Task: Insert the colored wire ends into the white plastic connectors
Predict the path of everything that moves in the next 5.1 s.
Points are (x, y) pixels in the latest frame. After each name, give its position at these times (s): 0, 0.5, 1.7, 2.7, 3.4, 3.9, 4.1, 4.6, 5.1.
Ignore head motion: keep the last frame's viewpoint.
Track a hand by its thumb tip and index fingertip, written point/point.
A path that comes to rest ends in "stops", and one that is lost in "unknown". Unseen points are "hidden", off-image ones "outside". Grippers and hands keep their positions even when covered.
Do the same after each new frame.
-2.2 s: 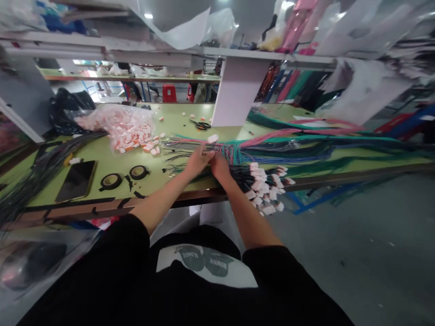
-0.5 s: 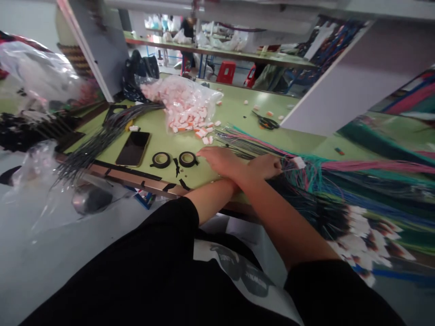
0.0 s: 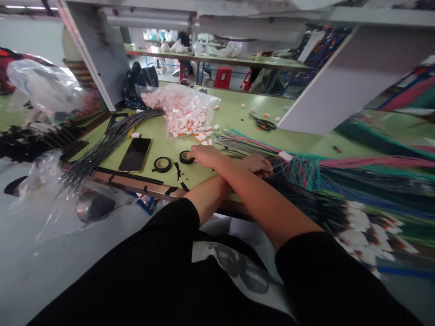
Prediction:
black tape roll: (186, 158) (305, 170) (284, 173) (277, 156) hidden hidden hidden hidden (165, 175)
wire harness with white connector: (285, 157) (292, 155) (302, 157) (304, 157) (297, 159) (295, 159) (312, 164) hidden hidden
left hand: (271, 170)/(271, 172) (277, 169)/(277, 170) (282, 166)/(279, 172) (286, 173)/(282, 168) (283, 167)/(287, 169) (282, 166)/(278, 172) (293, 173)/(291, 177) unknown
right hand: (194, 158)/(190, 159) (303, 177)/(294, 165) (291, 175)/(285, 175) (292, 161)/(293, 162) (286, 168)/(283, 162) (286, 183)/(280, 190) (284, 200)/(271, 201) (261, 157)/(248, 152) (165, 184)/(159, 182)

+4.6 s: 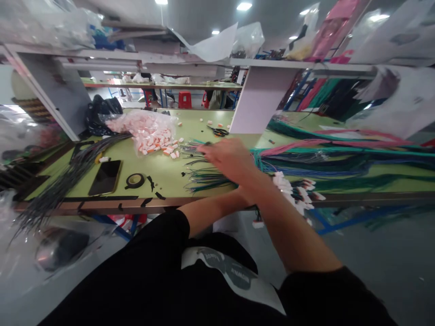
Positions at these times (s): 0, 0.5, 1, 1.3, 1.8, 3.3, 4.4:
right hand: (206, 153)/(199, 152) (139, 196)/(133, 196) (238, 169)/(233, 167) (233, 187)/(228, 176) (234, 182)/(229, 178) (231, 190)/(223, 191) (230, 190)/(223, 190)

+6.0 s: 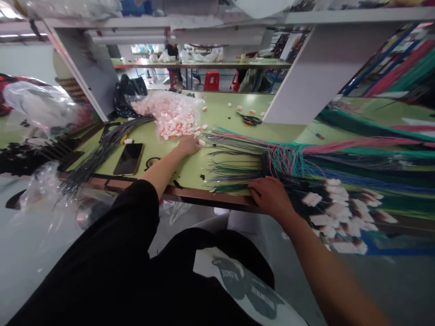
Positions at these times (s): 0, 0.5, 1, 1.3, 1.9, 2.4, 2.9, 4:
white plastic connector: hidden hidden hidden hidden (218, 159) (229, 169) (228, 167) (230, 172)
thin green wire: hidden hidden hidden hidden (227, 175) (234, 173) (236, 172) (233, 177)
right hand: (252, 187)/(247, 188) (255, 187)/(248, 187) (253, 186)/(247, 186) (254, 181)/(248, 181) (232, 176)/(228, 175) (236, 173)/(232, 174) (239, 175)/(236, 177) (233, 179)/(229, 182)

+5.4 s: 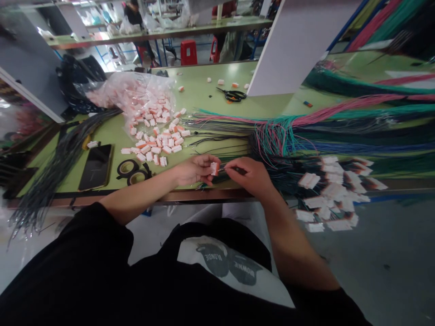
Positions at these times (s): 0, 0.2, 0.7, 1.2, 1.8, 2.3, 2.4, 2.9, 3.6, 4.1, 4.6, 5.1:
white plastic connector: (215, 168) (214, 167) (215, 166) (215, 171) (216, 178) (212, 169) (211, 167) stops
thin dark wire: hidden hidden hidden hidden (222, 148) (213, 151) (218, 152) (221, 163) (221, 164) (221, 163) (221, 162) (218, 165)
left hand: (217, 171)/(218, 162) (216, 171)/(217, 162) (220, 171)/(219, 162) (219, 175)/(218, 167) (214, 182)/(219, 177) (214, 172)/(215, 164) (214, 170)/(215, 163) (214, 167)/(215, 158) (216, 166)/(215, 158) (218, 165)/(215, 158) (218, 164)/(215, 158) (217, 169)/(216, 163)
right hand: (228, 168)/(225, 171) (228, 169)/(227, 173) (226, 170)/(225, 175) (222, 174)/(220, 179) (226, 150)/(225, 151) (214, 151)/(209, 152) (221, 152)/(217, 154) (225, 164)/(222, 167) (224, 167)/(222, 170) (224, 165)/(222, 168) (224, 165)/(221, 169) (219, 167)/(219, 173)

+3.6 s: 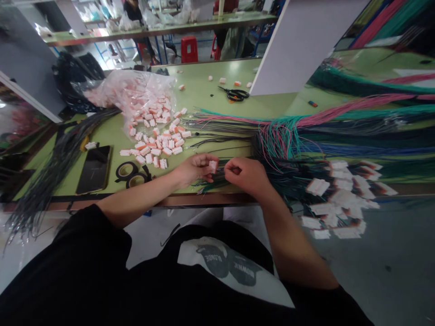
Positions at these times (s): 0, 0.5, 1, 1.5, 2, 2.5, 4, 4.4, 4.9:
white plastic connector: (213, 167) (214, 165) (214, 165) (213, 168) (214, 169) (220, 175) (212, 164) stops
thin dark wire: hidden hidden hidden hidden hidden (217, 142) (222, 164) stops
left hand: (217, 169)/(217, 161) (219, 169)/(217, 161) (220, 168)/(217, 161) (219, 172)/(217, 166) (210, 171)/(216, 165) (215, 177)/(222, 173) (217, 166)/(213, 161) stops
right hand: (226, 170)/(224, 173) (226, 169)/(223, 171) (226, 168)/(223, 173) (221, 170)/(221, 177) (217, 152)/(212, 153) (218, 144)/(215, 142) (227, 165)/(223, 167) (224, 166)/(220, 168) (223, 167)/(219, 170)

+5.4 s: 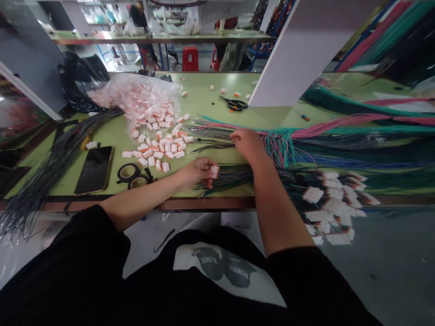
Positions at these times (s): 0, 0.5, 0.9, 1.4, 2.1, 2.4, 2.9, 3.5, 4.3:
thin gray wire: hidden (226, 133) (226, 133) (239, 129) (221, 164) (222, 164) (221, 166) (219, 167) hidden
right hand: (236, 141)/(228, 141) (231, 134)/(229, 135) (230, 137)/(228, 137) (242, 129)/(238, 131) (226, 163)/(223, 167) (226, 166)/(224, 170) (225, 167)/(224, 172) (221, 169)/(218, 171) (236, 129)/(233, 128)

